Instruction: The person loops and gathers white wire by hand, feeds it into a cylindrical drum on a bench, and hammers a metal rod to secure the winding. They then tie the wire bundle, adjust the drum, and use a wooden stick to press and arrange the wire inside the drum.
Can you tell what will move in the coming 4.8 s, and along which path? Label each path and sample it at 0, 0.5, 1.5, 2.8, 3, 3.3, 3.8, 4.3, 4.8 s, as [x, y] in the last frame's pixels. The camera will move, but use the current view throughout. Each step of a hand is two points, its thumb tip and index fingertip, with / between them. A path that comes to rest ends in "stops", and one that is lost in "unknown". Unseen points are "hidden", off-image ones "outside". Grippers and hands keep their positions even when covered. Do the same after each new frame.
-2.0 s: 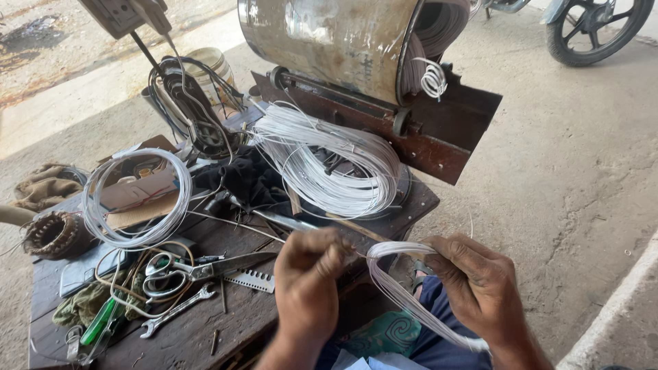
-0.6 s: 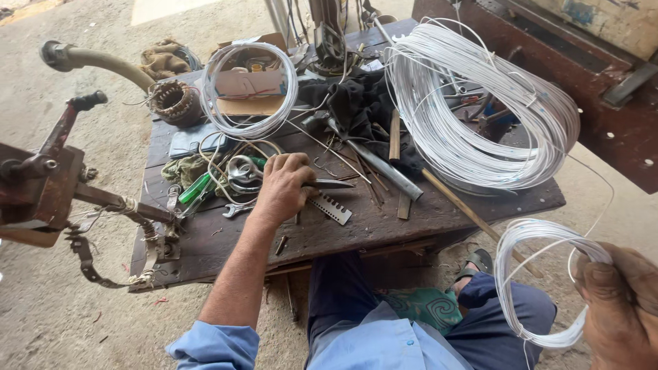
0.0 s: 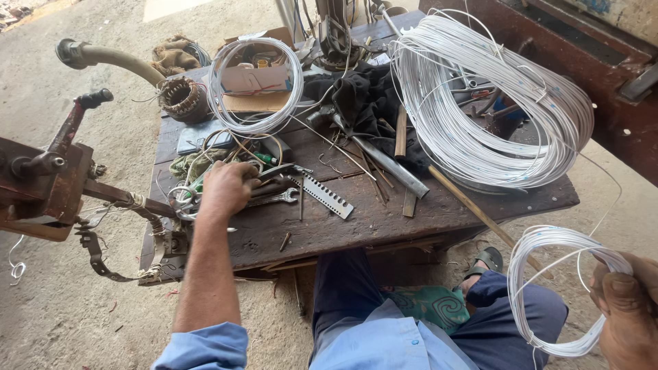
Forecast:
small white wire coil: [563, 291] [550, 294] [562, 276] [624, 241] outside [614, 256] [557, 266] outside [635, 249]
left hand: [260, 185]/[257, 179] [375, 151]/[385, 123] [480, 219]/[477, 187] outside outside [574, 151]/[644, 116] [534, 230]/[555, 167] [504, 326]/[507, 306] [501, 316]/[518, 282]
right hand: [612, 272]/[591, 264] [597, 281]/[595, 261] [631, 294]/[631, 266] outside outside outside [642, 258]/[633, 224] outside outside

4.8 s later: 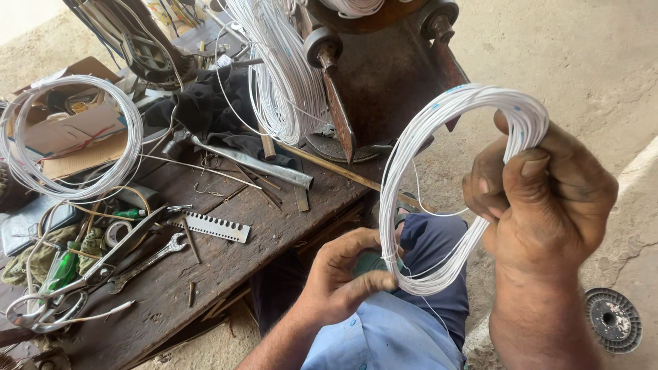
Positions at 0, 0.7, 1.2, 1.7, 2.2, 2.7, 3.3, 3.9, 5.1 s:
small white wire coil: [452, 185] [410, 240] [402, 247] [401, 250] [415, 241] [380, 272] [395, 264] [373, 238] [315, 280]
left hand: [390, 283]/[395, 244] [365, 253]/[373, 229] [352, 257]/[367, 230] [330, 234]/[348, 221] [362, 255]/[370, 230] [338, 240]/[355, 224] [329, 200]/[350, 186] [234, 159]/[276, 154] [225, 195]/[258, 189]
right hand: [531, 167]/[506, 126] [468, 221]/[460, 178] [469, 233]/[456, 189] [469, 240]/[456, 197] [489, 227]/[467, 194] [415, 246]/[411, 219] [432, 238]/[439, 186] [392, 266]/[386, 246] [524, 214]/[526, 200]

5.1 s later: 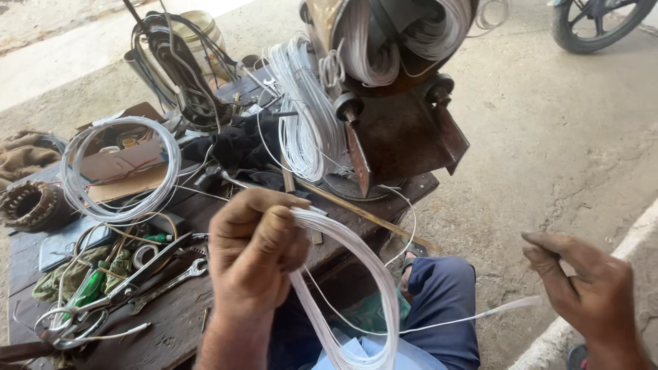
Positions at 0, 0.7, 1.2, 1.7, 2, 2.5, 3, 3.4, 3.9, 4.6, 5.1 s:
small white wire coil: [341, 288] [424, 273] [417, 274] [409, 278] [386, 265] [378, 264] [448, 258] [469, 256] [455, 246] [466, 211] [444, 226]
left hand: [275, 213]/[299, 211] [340, 182]/[365, 179] [331, 210]/[364, 162] [357, 215]/[384, 188] [322, 201]/[356, 170] [312, 181]/[346, 150] [372, 122]/[404, 109] [367, 99]/[398, 82] [360, 119]/[381, 82] [367, 164]/[353, 102] [345, 147]/[370, 117]
right hand: [527, 255]/[528, 242] [425, 230]/[448, 220] [431, 204]/[431, 175] [402, 270]/[419, 212] [417, 256]/[417, 211] [418, 260]/[414, 222] [409, 200]/[464, 164] [452, 243]/[481, 189] [468, 198]/[473, 187] [461, 111]/[471, 101] [462, 179]/[470, 161]

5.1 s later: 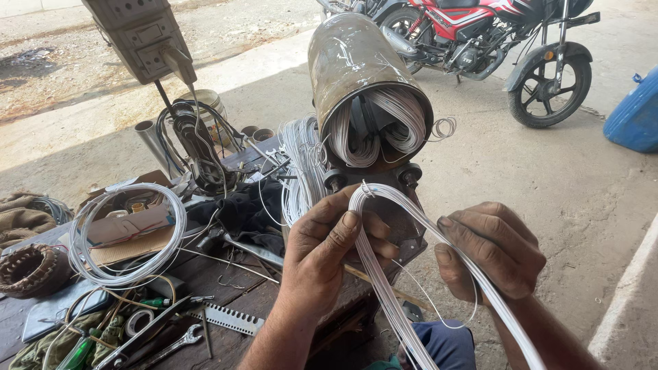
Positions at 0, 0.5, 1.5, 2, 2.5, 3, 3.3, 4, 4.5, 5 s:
small white wire coil: [432, 283] [424, 291] [430, 309] [423, 243] [458, 274] [454, 245] [431, 275] [430, 279] [416, 255] [412, 251]
left hand: [348, 217]/[366, 193] [348, 217]/[381, 187] [346, 213]/[388, 214] [395, 236]/[366, 186] [359, 311]/[370, 274] [302, 310]/[296, 302] [295, 309]/[292, 303] [407, 251]/[368, 208] [372, 204]/[369, 171] [358, 212]/[369, 179]
right hand: [443, 243]/[447, 229] [423, 259]/[427, 244] [416, 281]/[424, 265] [402, 148]/[421, 149] [449, 209]/[458, 216] [477, 211]/[468, 223] [446, 250]/[446, 252] [423, 202]/[431, 208] [395, 168]/[412, 151] [392, 159]/[408, 147]

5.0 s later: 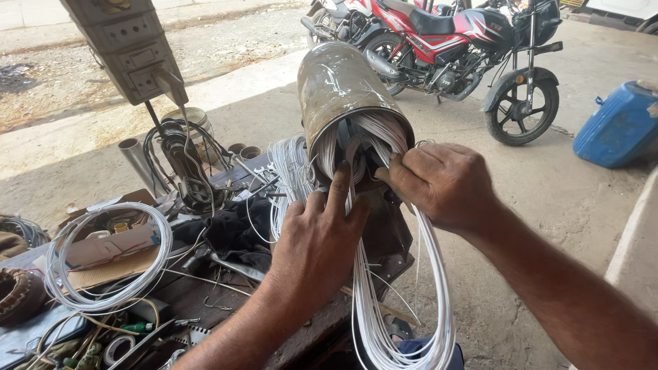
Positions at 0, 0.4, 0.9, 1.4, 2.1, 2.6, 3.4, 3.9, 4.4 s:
small white wire coil: [401, 267] [406, 268] [407, 259] [419, 246] [411, 247] [392, 239] [407, 246] [417, 237] [415, 236]
left hand: [348, 230]/[359, 198] [362, 223]/[360, 190] [357, 227]/[351, 209] [359, 221]/[345, 206] [364, 211]/[352, 201] [356, 225]/[364, 186] [363, 212]/[349, 194] [357, 224]/[346, 198] [367, 223]/[344, 211]
right hand: [380, 178]/[395, 167] [392, 179]/[401, 163] [407, 194]/[402, 177] [409, 175]/[390, 152] [414, 191]/[390, 154] [400, 183]/[385, 153] [416, 203]/[394, 151] [417, 176]/[396, 150] [413, 171]/[393, 147]

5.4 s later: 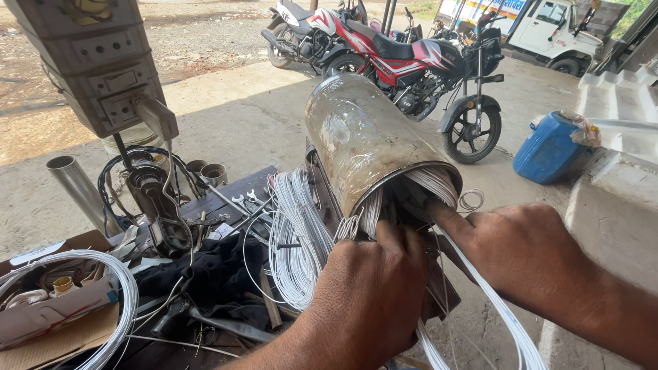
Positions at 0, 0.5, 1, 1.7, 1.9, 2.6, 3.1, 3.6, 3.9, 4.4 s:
small white wire coil: [468, 308] [454, 302] [457, 299] [425, 282] [423, 289] [451, 302] [474, 363] outside outside outside
left hand: [406, 289]/[394, 250] [400, 260]/[388, 248] [392, 273]/[383, 248] [394, 275]/[389, 226] [391, 272]/[389, 232] [425, 328]/[424, 290] [416, 350]/[371, 289] outside outside outside/[414, 347]
right hand: [468, 236]/[433, 198] [449, 218]/[449, 213] [453, 233]/[426, 199] [434, 225]/[423, 205] [438, 252]/[456, 214] [459, 294]/[473, 259] outside/[506, 358] outside outside outside

